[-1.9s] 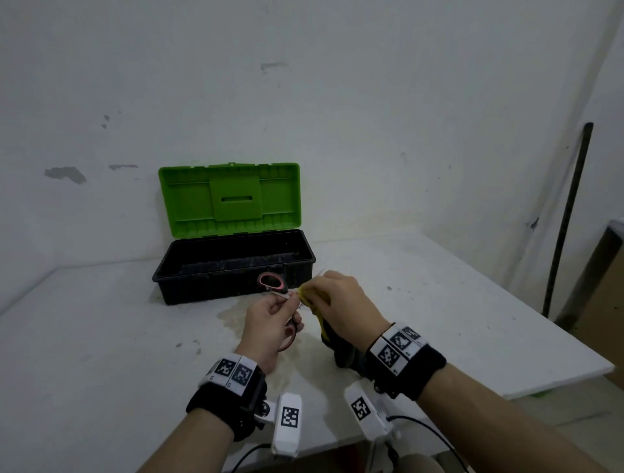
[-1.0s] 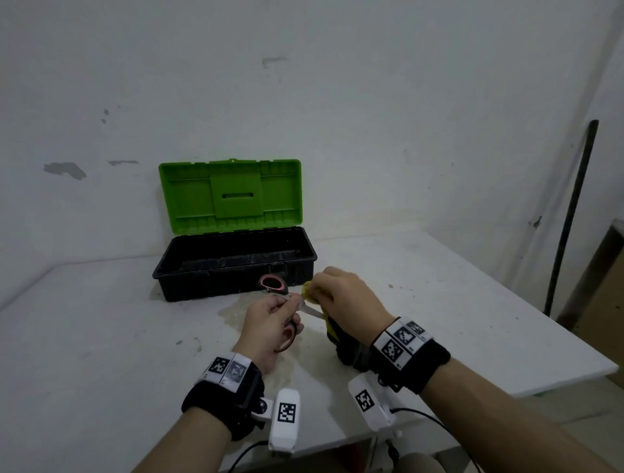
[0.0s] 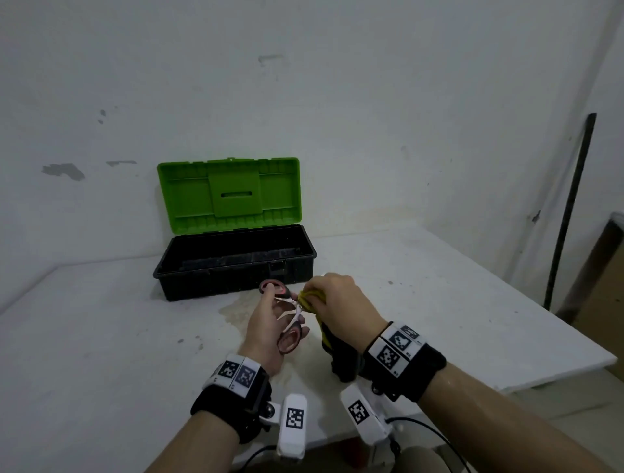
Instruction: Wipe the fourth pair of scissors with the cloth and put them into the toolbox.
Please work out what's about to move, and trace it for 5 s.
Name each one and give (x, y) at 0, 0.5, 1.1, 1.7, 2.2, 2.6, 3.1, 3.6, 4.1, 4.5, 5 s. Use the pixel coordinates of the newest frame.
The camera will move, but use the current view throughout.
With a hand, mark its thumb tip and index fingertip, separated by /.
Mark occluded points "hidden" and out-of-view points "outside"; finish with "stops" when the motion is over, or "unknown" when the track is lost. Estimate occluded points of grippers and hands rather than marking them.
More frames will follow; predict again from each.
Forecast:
red and black handled scissors: (293, 308) (286, 310) (283, 309) (283, 311) (283, 309) (279, 305) (282, 307) (283, 305) (291, 304) (290, 301) (297, 310)
yellow and dark grey cloth: (337, 346) (337, 350) (322, 353) (327, 353) (326, 354) (329, 358) (335, 352) (326, 356) (334, 347) (341, 328) (345, 330)
left hand: (279, 285)/(297, 299) (273, 291)/(289, 299) (271, 285)/(295, 295) (272, 287)/(293, 298) (266, 285)/(288, 292) (267, 284)/(290, 292) (268, 286)/(289, 297) (267, 282)/(289, 294) (269, 284)/(290, 296) (256, 278)/(291, 305) (293, 301)/(293, 302)
right hand: (306, 294)/(303, 295) (302, 301)/(294, 305) (289, 300)/(284, 308) (289, 301)/(285, 309) (291, 307)/(285, 305) (285, 312)/(280, 320) (298, 302)/(292, 308) (290, 304)/(286, 307) (306, 290)/(301, 293) (328, 272)/(322, 270) (330, 287)/(328, 282)

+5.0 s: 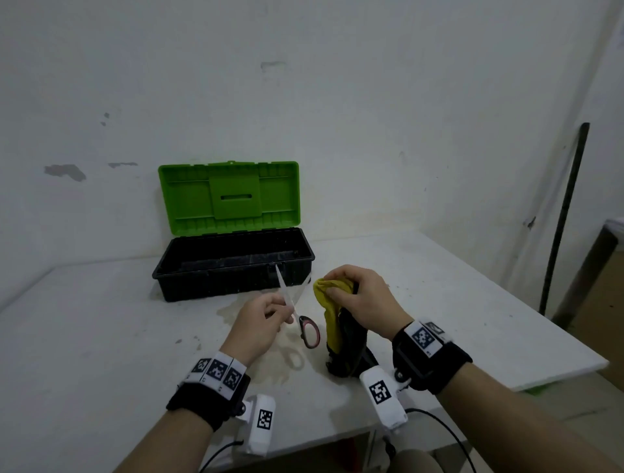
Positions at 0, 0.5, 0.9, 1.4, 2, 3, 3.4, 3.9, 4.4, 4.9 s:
yellow and dark grey cloth: (342, 332) (339, 337) (337, 344) (340, 336) (351, 326) (342, 344) (337, 339) (331, 337) (338, 327) (336, 320)
left hand: (291, 303)/(291, 303) (299, 309)/(299, 312) (302, 306)/(302, 308) (301, 310)/(303, 313) (300, 309)/(300, 314) (301, 316)/(298, 309) (290, 291)/(294, 292) (292, 298)/(300, 311) (288, 296)/(296, 312) (287, 297)/(293, 308)
right hand: (328, 288)/(326, 283) (322, 292)/(317, 298) (317, 297)/(311, 301) (325, 286)/(321, 297) (338, 273)/(333, 271) (327, 296)/(323, 299) (320, 291)/(314, 287) (311, 289)/(304, 291) (322, 275)/(314, 275) (323, 270)/(316, 269)

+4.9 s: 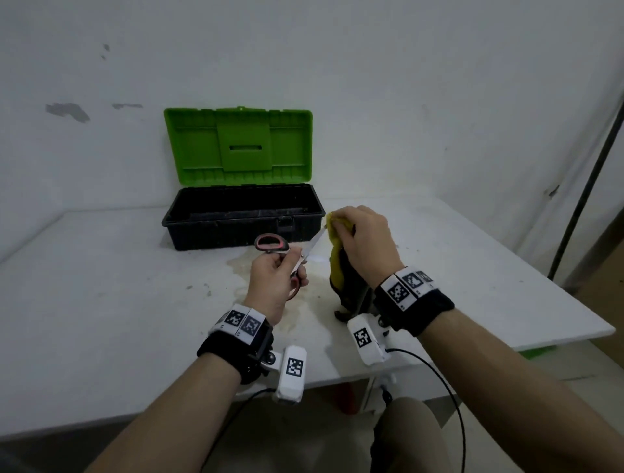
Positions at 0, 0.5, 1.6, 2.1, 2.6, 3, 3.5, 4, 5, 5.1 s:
yellow and dark grey cloth: (345, 273) (343, 284) (350, 279) (335, 303) (337, 307) (338, 310) (331, 311) (333, 311) (338, 308) (337, 309)
left hand: (297, 249)/(303, 260) (295, 243)/(304, 255) (297, 250)/(305, 264) (282, 242)/(299, 255) (293, 250)/(304, 259) (280, 239)/(298, 250) stops
right hand: (335, 223)/(328, 222) (318, 233)/(312, 233) (343, 225)/(332, 228) (313, 249)/(308, 250) (308, 256)/(304, 257) (308, 259)/(305, 263) (299, 260)/(294, 264) (303, 260)/(302, 268) (308, 256)/(304, 258) (311, 256)/(309, 260)

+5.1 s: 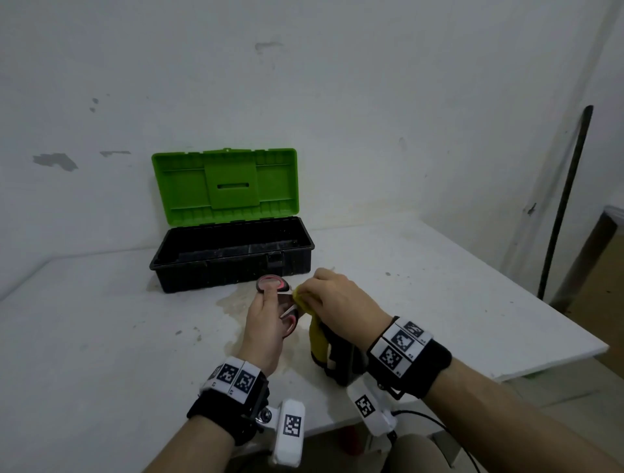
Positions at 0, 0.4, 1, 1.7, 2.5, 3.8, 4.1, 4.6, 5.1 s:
red and black handled scissors: (289, 303) (287, 304) (288, 304) (288, 298) (281, 267) (303, 257) (289, 254) (253, 231) (214, 226)
yellow and dark grey cloth: (331, 347) (337, 352) (329, 351) (334, 350) (366, 293) (328, 268) stops
left hand: (270, 281)/(289, 287) (274, 283)/(293, 289) (271, 282)/(290, 287) (267, 280)/(286, 284) (253, 257)/(271, 261) (276, 271)/(286, 270) (279, 278)/(283, 277) (249, 253)/(252, 251) (153, 223)/(151, 221)
right hand: (301, 294)/(300, 297) (296, 304)/(292, 308) (296, 304)/(290, 306) (298, 299)/(295, 302) (354, 243)/(351, 244) (314, 267)/(317, 282) (296, 264)/(301, 279) (248, 249)/(266, 262) (211, 233)/(227, 237)

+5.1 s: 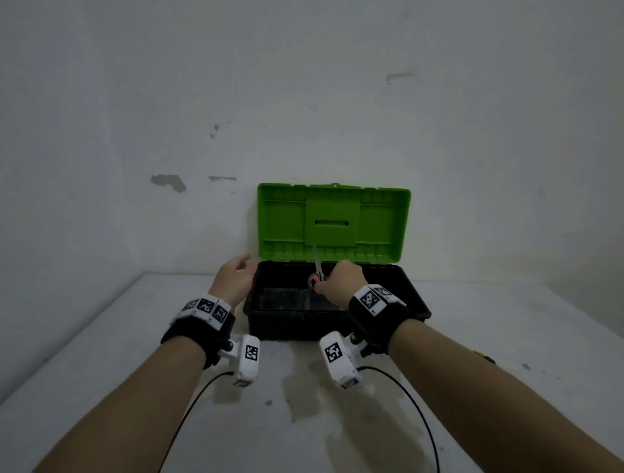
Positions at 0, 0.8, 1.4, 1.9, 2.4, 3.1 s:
green toolbox lid: (332, 223) (332, 223) (332, 223) (333, 222) (336, 226) (338, 280)
left hand: (255, 262)/(250, 257) (250, 288)/(259, 280) (248, 278)/(244, 276) (265, 211)/(249, 211) (247, 196)/(257, 206) (256, 284)/(252, 294)
right hand: (313, 281)/(332, 289) (267, 311)/(271, 307) (316, 280)/(328, 285) (388, 223)/(414, 220) (420, 197)/(408, 216) (407, 282)/(418, 285)

